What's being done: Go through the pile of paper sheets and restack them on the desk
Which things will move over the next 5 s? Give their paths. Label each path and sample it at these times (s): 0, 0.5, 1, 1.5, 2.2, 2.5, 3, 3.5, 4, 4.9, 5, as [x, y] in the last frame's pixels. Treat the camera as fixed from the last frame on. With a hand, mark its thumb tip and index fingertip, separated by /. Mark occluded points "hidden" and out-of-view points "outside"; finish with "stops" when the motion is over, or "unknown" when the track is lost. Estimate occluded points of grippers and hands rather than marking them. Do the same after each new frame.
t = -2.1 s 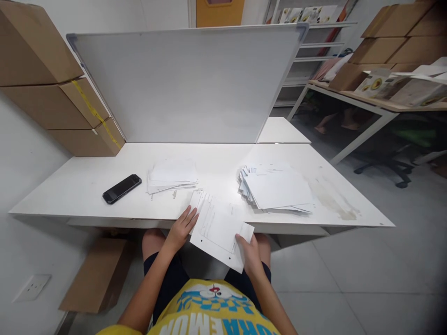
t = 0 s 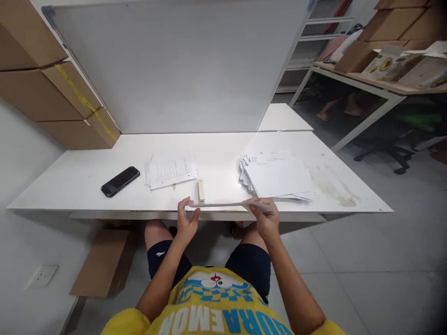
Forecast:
paper sheets with box outline: [227, 204] [209, 217] [225, 221] [237, 216] [232, 221] [226, 230] [279, 195] [270, 182] [275, 178] stops
paper sheets with lines of text: [172, 169] [172, 169] [172, 169] [172, 169] [172, 169] [172, 169] [172, 169] [175, 172] [182, 167] [192, 165] [192, 167]
left hand: [197, 210]/[190, 199] [184, 225]/[185, 222] [203, 224]/[204, 220] [211, 222]/[210, 217] [204, 224]/[204, 220] [202, 235]/[202, 231] [185, 194]/[184, 182] [178, 185]/[182, 181] [182, 175]/[185, 172] [177, 177]/[179, 173] [177, 178]/[179, 172]
right hand: [248, 204]/[251, 203] [232, 221]/[231, 215] [250, 222]/[253, 210] [207, 212]/[199, 199] [206, 220]/[198, 201] [217, 257]/[204, 241] [296, 215]/[291, 210] [272, 201]/[266, 198] [277, 198]/[271, 192] [237, 206]/[226, 202] [228, 199]/[220, 192]

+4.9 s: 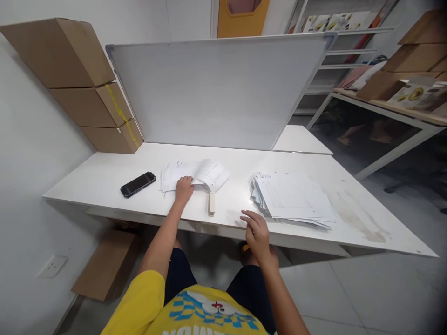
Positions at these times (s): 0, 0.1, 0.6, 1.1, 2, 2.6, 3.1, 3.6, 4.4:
paper sheets with lines of text: [206, 175] [207, 177] [199, 175] [197, 176] [196, 214] [191, 218] [195, 229] [204, 216] [222, 201]
left hand: [190, 184]/[193, 181] [190, 185]/[193, 180] [190, 184]/[192, 180] [189, 183]/[194, 179] [193, 233]/[201, 226] [198, 248]/[202, 236] [171, 232]/[169, 229] [176, 213]/[172, 211] [195, 212]/[193, 213]
right hand: [249, 221]/[237, 215] [240, 212]/[232, 204] [224, 201]/[224, 193] [226, 202]/[224, 195] [223, 221]/[216, 220] [209, 235]/[207, 229] [210, 246]/[210, 234] [217, 244]/[219, 227] [243, 223]/[240, 211]

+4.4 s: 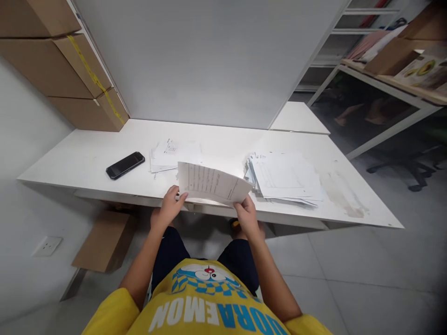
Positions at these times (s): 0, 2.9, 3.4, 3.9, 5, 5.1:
paper sheets with lines of text: [213, 183] hidden [286, 175] stops
paper sheets with handwritten notes: [175, 154] [178, 155] [178, 155] [202, 153] [214, 154] [217, 154]
left hand: [185, 194]/[183, 195] [185, 166]/[189, 160] [189, 172]/[201, 168] [184, 165]/[181, 152] [182, 164]/[180, 159] [181, 164]/[177, 159]

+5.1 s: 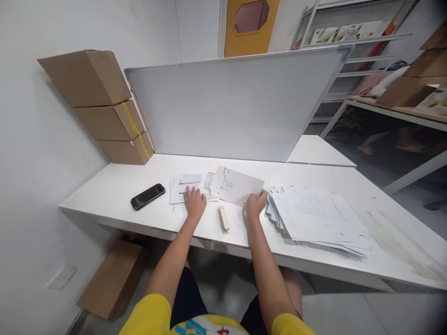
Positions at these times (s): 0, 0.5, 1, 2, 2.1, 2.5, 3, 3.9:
paper sheets with handwritten notes: [238, 186] [234, 198] [232, 189] [251, 202] [254, 213] [250, 255] [251, 256] [252, 252]
paper sheets with printed tables: [191, 186] [196, 183] [206, 182] stops
left hand: [202, 194]/[197, 188] [204, 193]/[206, 184] [207, 198]/[205, 188] [204, 193]/[207, 196] [204, 193]/[208, 197] [211, 196]/[212, 201] [215, 223]/[219, 222] [222, 229]/[222, 223]
right hand: [253, 195]/[256, 188] [252, 197]/[250, 197] [252, 198]/[253, 195] [270, 223]/[271, 218] [274, 236]/[273, 228] [281, 271]/[281, 262] [283, 264]/[280, 261] [284, 268]/[281, 262]

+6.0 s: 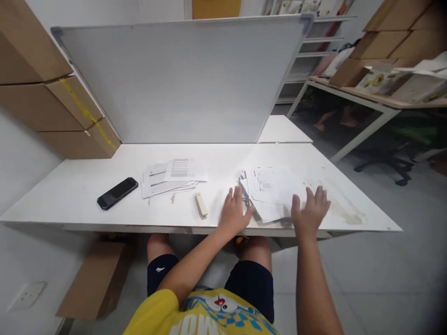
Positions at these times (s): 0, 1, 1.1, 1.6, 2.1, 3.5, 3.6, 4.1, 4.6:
paper sheets with printed tables: [178, 172] [182, 176] [180, 176] [211, 227] [217, 228] [223, 245] [219, 245] [224, 247] [232, 231]
left hand: [252, 204]/[240, 183] [177, 183]/[180, 183] [177, 184]/[179, 184] [210, 243]/[216, 247] [179, 226]/[177, 218] [195, 246]/[195, 241] [190, 245]/[187, 237] [198, 245]/[199, 252] [197, 231]/[194, 224]
right hand: [290, 199]/[298, 191] [219, 256]/[209, 251] [218, 261]/[208, 255] [238, 227]/[231, 217] [234, 230]/[231, 217] [249, 236]/[241, 232] [243, 240]/[237, 232] [243, 247]/[241, 230] [252, 218]/[249, 201]

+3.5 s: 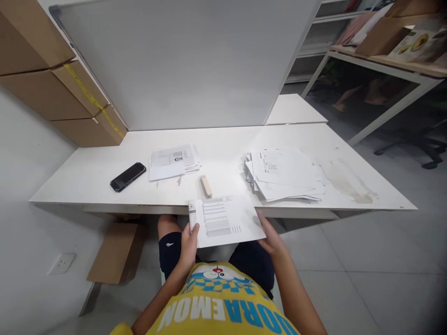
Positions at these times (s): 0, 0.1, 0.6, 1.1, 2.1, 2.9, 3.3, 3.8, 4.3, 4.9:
paper sheets with printed tables: [224, 220] [221, 220] [225, 223] [232, 209] hidden [232, 206] [249, 195] [281, 172] [285, 171] [285, 171]
paper sheet with ID photo: [172, 161] [172, 161] [172, 161] [172, 161] [172, 161] [172, 161] [172, 161] [172, 161] [205, 170] [242, 209]
left hand: [198, 223]/[199, 219] [194, 222]/[192, 216] [201, 222]/[203, 229] [201, 209]/[198, 204] [210, 199]/[209, 183] [214, 204]/[209, 186] [214, 203]/[209, 185] [185, 178]/[177, 165] [192, 188]/[201, 182] [173, 173]/[170, 164]
right hand: [250, 214]/[243, 211] [244, 218]/[239, 211] [244, 224]/[243, 210] [254, 198]/[251, 182] unknown

